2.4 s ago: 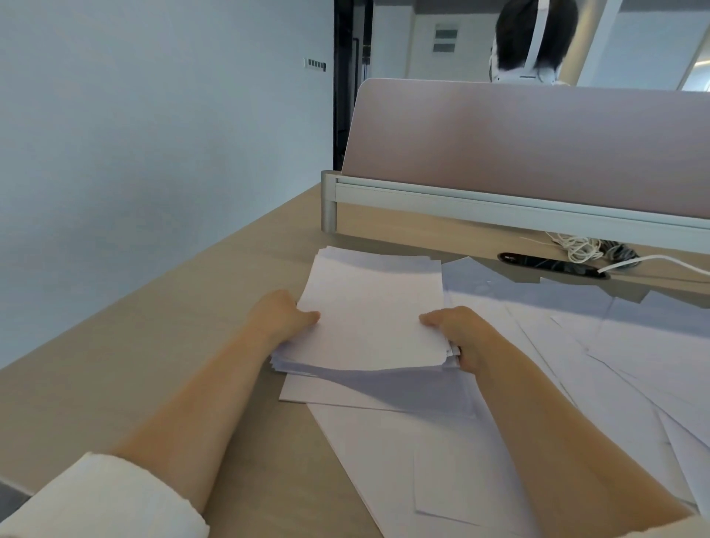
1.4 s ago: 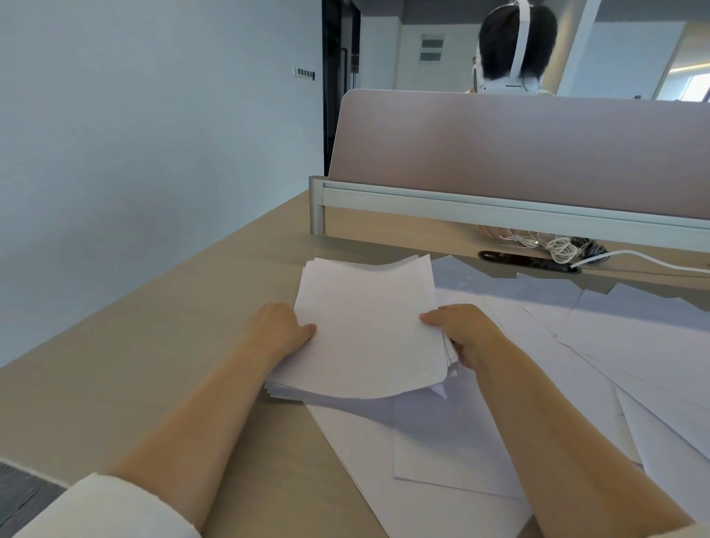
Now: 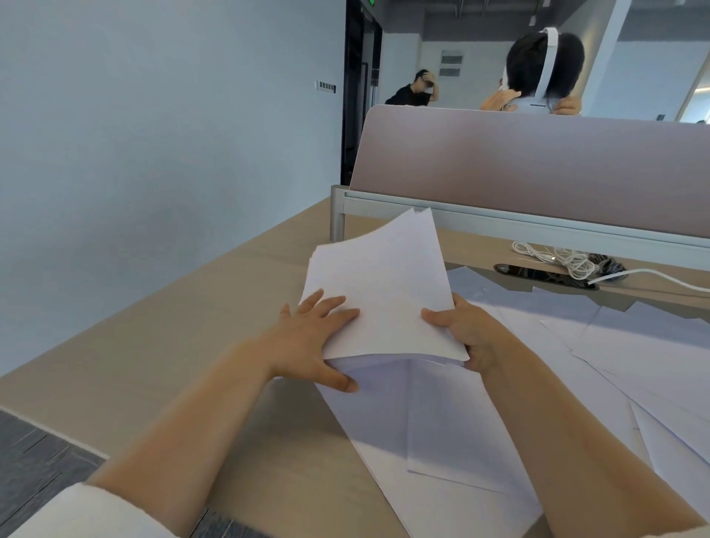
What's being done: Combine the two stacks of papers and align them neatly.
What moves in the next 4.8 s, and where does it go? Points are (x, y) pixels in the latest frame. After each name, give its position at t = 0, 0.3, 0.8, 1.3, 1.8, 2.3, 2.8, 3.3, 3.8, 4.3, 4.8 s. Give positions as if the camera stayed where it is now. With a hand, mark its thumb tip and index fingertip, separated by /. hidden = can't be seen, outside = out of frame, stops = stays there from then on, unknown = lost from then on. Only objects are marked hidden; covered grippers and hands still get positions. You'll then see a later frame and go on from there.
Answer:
thick stack of white paper: (383, 294) (288, 285) (203, 338) (186, 340) (185, 350) stops
thin bundle of white paper sheets: (405, 449) (405, 449) (405, 449) (405, 449) (435, 466) (441, 465) (419, 452) (420, 457) (434, 457) (507, 366) (682, 367)
left hand: (354, 386)/(359, 304) (260, 382)/(236, 292) (162, 427)/(150, 346) (265, 404)/(247, 334) (357, 361)/(349, 356) (356, 364)/(353, 360) (355, 372)/(346, 335) (349, 339)/(359, 366) (358, 374)/(356, 339) (459, 271)/(455, 252) (587, 292)/(589, 296)
right hand: (418, 315)/(421, 295) (323, 304)/(333, 285) (239, 327)/(258, 331) (307, 329)/(323, 307) (419, 490)/(429, 386) (412, 494)/(415, 390) (402, 481)/(408, 389) (407, 441)/(402, 444) (411, 433)/(414, 456) (491, 331)/(471, 350) (707, 397)/(683, 379)

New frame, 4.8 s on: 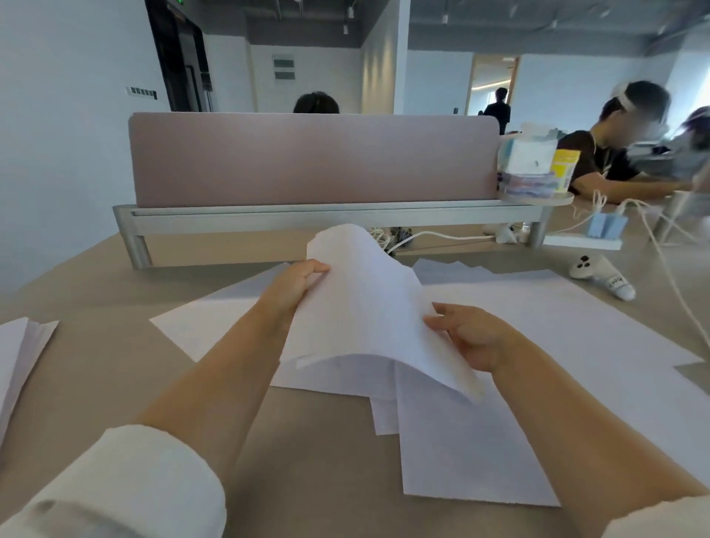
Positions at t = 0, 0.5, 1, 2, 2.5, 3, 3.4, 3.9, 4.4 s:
thin bundle of white paper sheets: (366, 311) (479, 300) (497, 290) (494, 308) (482, 311) (449, 308) (437, 305) (446, 321) (434, 313)
left hand: (326, 265)/(335, 268) (376, 301)/(369, 307) (408, 333)/(377, 321) (383, 330)/(384, 329) (389, 326)/(391, 334) (357, 308)/(369, 308) (354, 292)/(355, 285) (347, 305)/(349, 301) (364, 293)/(360, 302)
right hand: (422, 324)/(410, 314) (516, 328)/(513, 307) (501, 312)/(505, 307) (468, 335)/(463, 327) (444, 330)/(448, 340) (443, 347)/(443, 277) (483, 330)/(465, 313) (416, 346)/(415, 329) (437, 341)/(417, 313)

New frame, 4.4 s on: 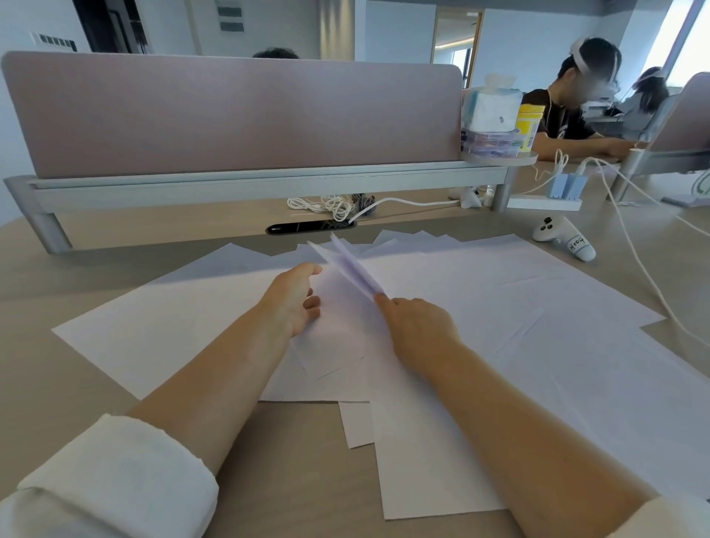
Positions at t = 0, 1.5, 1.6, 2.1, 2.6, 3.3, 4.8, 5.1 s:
thin bundle of white paper sheets: (394, 288) (448, 369) (439, 365) (445, 372) (504, 378) (578, 369) (524, 306) (502, 360)
left hand: (320, 269)/(316, 278) (382, 311)/(358, 312) (376, 312)/(351, 319) (374, 314)/(351, 318) (391, 318)/(375, 316) (506, 328)/(498, 330) (455, 261)/(452, 272) (439, 330)/(431, 331)
right hand: (400, 317)/(379, 288) (511, 345)/(525, 323) (510, 343)/(523, 325) (496, 335)/(492, 325) (579, 338)/(572, 340) (631, 331)/(655, 349) (610, 294)/(576, 331) (572, 323)/(560, 337)

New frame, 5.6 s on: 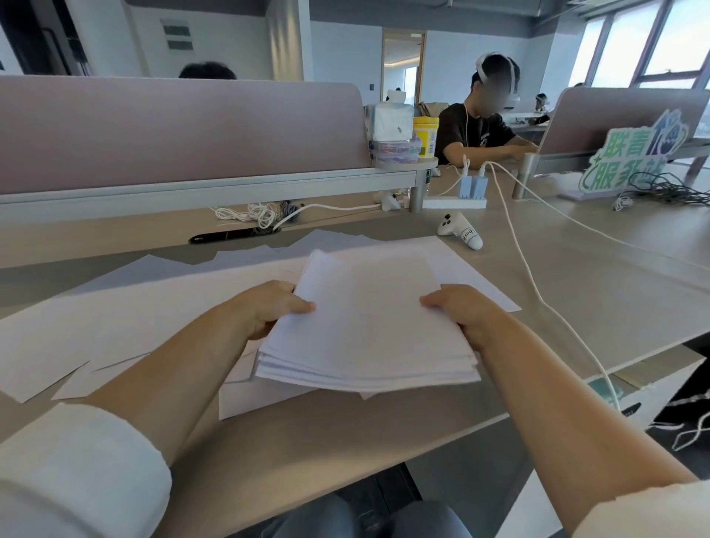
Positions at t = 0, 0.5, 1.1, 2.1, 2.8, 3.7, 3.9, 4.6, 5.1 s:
thin bundle of white paper sheets: (372, 316) (362, 251) (362, 261) (355, 263) (418, 233) (421, 268) (400, 259) (262, 271) (285, 251)
left hand: (313, 307)/(313, 306) (334, 266)/(323, 257) (302, 239)/(284, 235) (297, 248)/(275, 251) (347, 211)/(343, 223) (382, 273)/(385, 267) (363, 252)/(366, 239) (180, 249)/(202, 255) (157, 301)/(164, 303)
right hand: (419, 304)/(411, 300) (400, 245)/(399, 244) (417, 266)/(416, 260) (397, 246)/(400, 252) (436, 257)/(440, 239) (439, 300)/(440, 286) (462, 277)/(508, 273) (313, 262)/(310, 262) (319, 285)/(311, 275)

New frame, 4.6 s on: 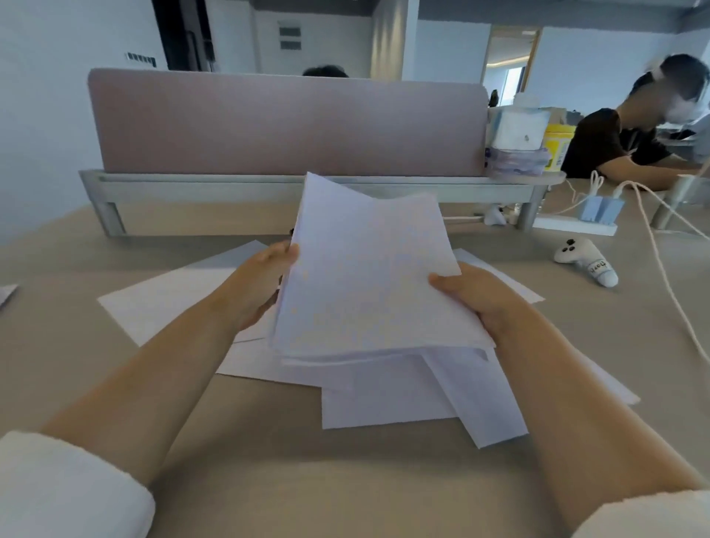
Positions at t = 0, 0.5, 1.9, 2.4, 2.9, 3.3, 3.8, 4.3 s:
thin bundle of white paper sheets: (372, 277) (392, 259) (329, 312) (331, 321) (319, 296) (393, 273) (374, 276) (364, 283)
left hand: (301, 245)/(316, 253) (270, 291)/(272, 292) (265, 295)/(264, 314) (273, 319)/(271, 310) (244, 290)/(257, 280) (271, 335)/(252, 303) (316, 346)/(304, 315) (251, 296)/(248, 297)
right hand: (426, 277)/(419, 275) (422, 300)/(416, 288) (397, 317)/(383, 308) (391, 322)/(386, 312) (375, 296)/(369, 290) (398, 300)/(396, 290) (377, 301)/(373, 291) (375, 308)/(375, 299)

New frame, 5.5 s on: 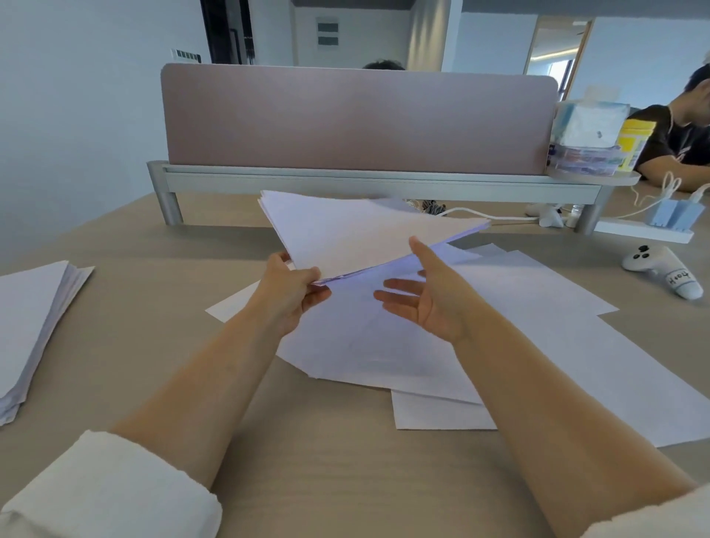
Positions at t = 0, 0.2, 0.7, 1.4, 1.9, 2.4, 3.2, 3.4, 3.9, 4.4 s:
thin bundle of white paper sheets: (355, 233) (340, 252) (321, 299) (319, 303) (376, 277) (404, 315) (404, 318) (401, 319) (401, 319) (421, 262)
left hand: (319, 271)/(301, 257) (301, 283)/(297, 266) (247, 283)/(223, 281) (260, 309)/(236, 290) (299, 276)/(282, 274) (357, 316)/(339, 312) (342, 317)/(329, 300) (324, 312)/(314, 290) (340, 314)/(328, 313) (360, 275)/(361, 277)
right hand: (404, 243)/(401, 262) (372, 297)/(371, 274) (359, 316)/(350, 301) (366, 292)/(369, 291) (436, 291)/(425, 281) (469, 309)/(467, 314) (467, 310)/(469, 309) (465, 322)/(466, 317) (460, 326)/(455, 324) (482, 274)/(472, 268)

